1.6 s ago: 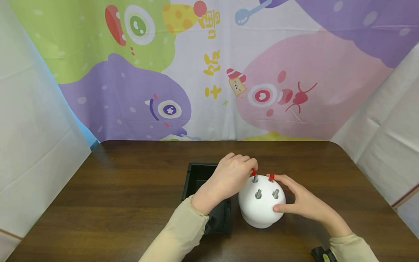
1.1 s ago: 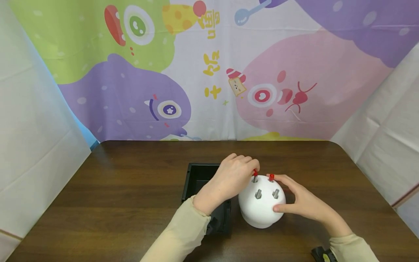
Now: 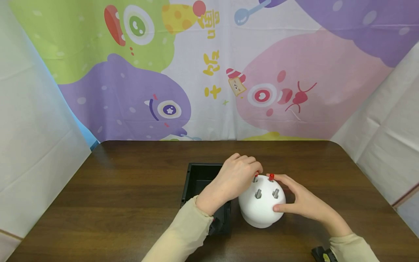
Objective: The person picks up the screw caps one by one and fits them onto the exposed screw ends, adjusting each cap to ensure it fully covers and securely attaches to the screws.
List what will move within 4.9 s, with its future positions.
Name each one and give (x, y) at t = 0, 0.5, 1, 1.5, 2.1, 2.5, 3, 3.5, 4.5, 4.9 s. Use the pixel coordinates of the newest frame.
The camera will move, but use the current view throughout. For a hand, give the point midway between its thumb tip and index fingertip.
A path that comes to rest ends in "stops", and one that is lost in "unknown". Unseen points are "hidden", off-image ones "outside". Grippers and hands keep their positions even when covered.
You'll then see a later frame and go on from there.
left hand: (253, 170) (253, 170) (253, 171) (253, 172) (253, 175) (254, 175) (251, 172) (235, 173) (214, 186) (207, 191)

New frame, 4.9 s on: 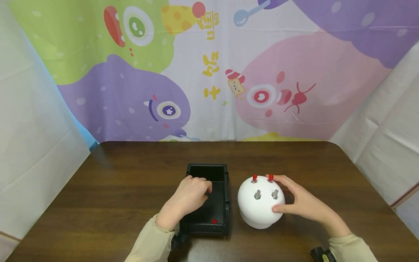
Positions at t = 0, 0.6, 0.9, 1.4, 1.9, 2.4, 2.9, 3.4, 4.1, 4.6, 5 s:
left hand: (207, 191) (202, 197) (200, 199) (200, 198) (199, 199) (200, 198) (202, 195) (204, 188) (206, 187) stops

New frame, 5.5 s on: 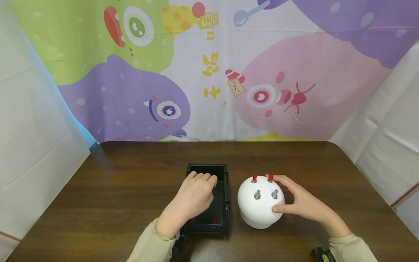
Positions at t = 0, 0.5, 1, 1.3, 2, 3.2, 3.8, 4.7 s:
red screw cap: hidden hidden hidden (228, 186) (239, 185) (259, 185) (265, 187) (272, 188)
left hand: (210, 186) (214, 183) (219, 182) (223, 182) (235, 182) (255, 181) (261, 183) (267, 184)

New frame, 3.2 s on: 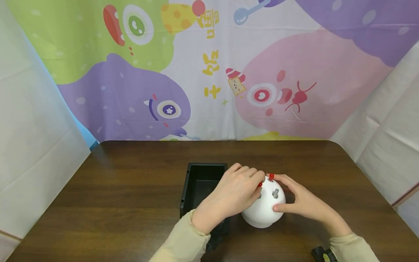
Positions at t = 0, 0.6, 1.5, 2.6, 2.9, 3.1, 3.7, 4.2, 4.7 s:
red screw cap: (260, 184) (265, 187) (273, 188) (277, 188) stops
left hand: (256, 181) (262, 183) (268, 184) (272, 183) stops

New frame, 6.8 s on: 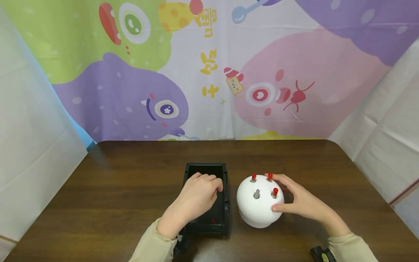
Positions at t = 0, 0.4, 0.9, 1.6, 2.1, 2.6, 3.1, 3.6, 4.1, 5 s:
red screw cap: (213, 220) hidden hidden hidden hidden hidden hidden hidden (221, 193) (238, 188)
left hand: (215, 188) (215, 198) (213, 207) (211, 213) (211, 212) (211, 211) (213, 205) (214, 200) (220, 193) (236, 185)

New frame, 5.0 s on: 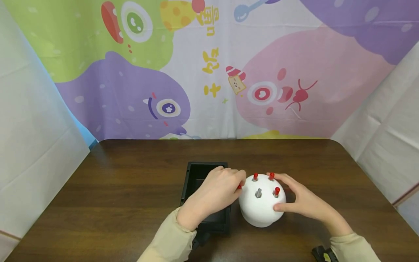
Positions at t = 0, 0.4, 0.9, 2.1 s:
red screw cap: (240, 187) (245, 186) (251, 184) (258, 184)
left hand: (238, 184) (244, 185) (249, 183) (256, 183)

